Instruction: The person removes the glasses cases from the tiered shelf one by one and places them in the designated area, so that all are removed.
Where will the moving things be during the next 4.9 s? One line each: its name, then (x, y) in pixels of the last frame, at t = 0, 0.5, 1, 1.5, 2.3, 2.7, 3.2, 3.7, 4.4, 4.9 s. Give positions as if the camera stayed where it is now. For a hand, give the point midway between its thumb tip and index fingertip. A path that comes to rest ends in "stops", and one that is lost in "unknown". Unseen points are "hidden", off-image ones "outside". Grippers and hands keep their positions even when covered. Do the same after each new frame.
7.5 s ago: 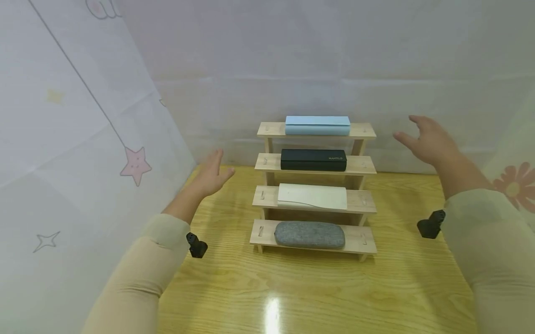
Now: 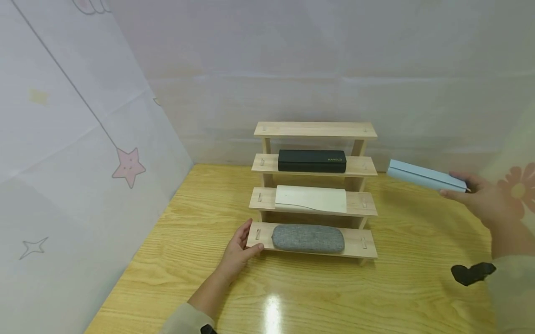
light blue glasses case: (426, 177) (420, 194) (417, 203) (415, 207) (415, 208) (416, 205) (415, 203) (414, 198) stops
right hand: (437, 180) (429, 197) (428, 206) (426, 210) (426, 213) (433, 209) (433, 208) (433, 204) (432, 200) (430, 188)

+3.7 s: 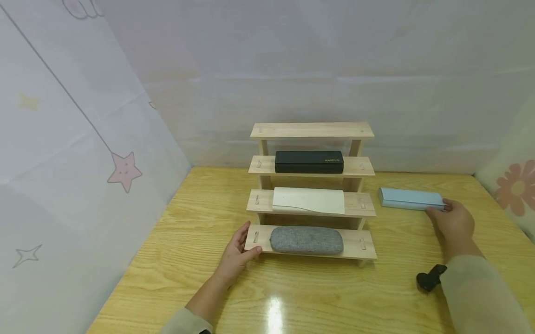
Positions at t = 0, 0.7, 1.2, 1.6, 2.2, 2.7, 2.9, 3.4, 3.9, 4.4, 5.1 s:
right hand: (432, 203) (431, 199) (429, 187) (420, 172) (397, 155) (375, 151) (367, 150) (351, 151) (333, 153) (323, 155) (318, 157)

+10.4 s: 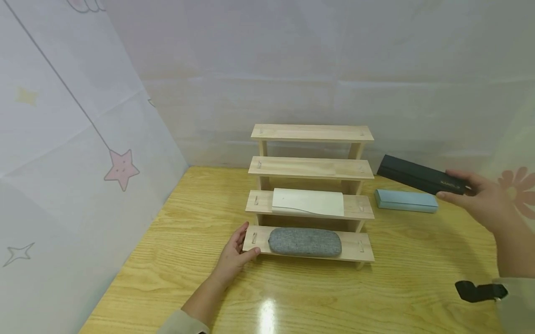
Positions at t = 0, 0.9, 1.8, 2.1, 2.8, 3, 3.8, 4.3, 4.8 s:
black glasses case: (421, 177) (417, 201) (413, 217) (413, 221) (413, 224) (414, 225) (416, 224) (414, 221) (413, 218)
right hand: (434, 178) (427, 204) (425, 221) (424, 225) (423, 229) (423, 230) (429, 228) (434, 224) (435, 223)

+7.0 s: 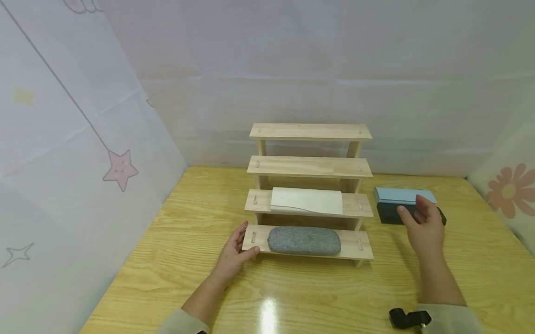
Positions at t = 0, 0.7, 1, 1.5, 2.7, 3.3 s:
right hand: (404, 200) (368, 202) (358, 204) (339, 201) (317, 202) (317, 203)

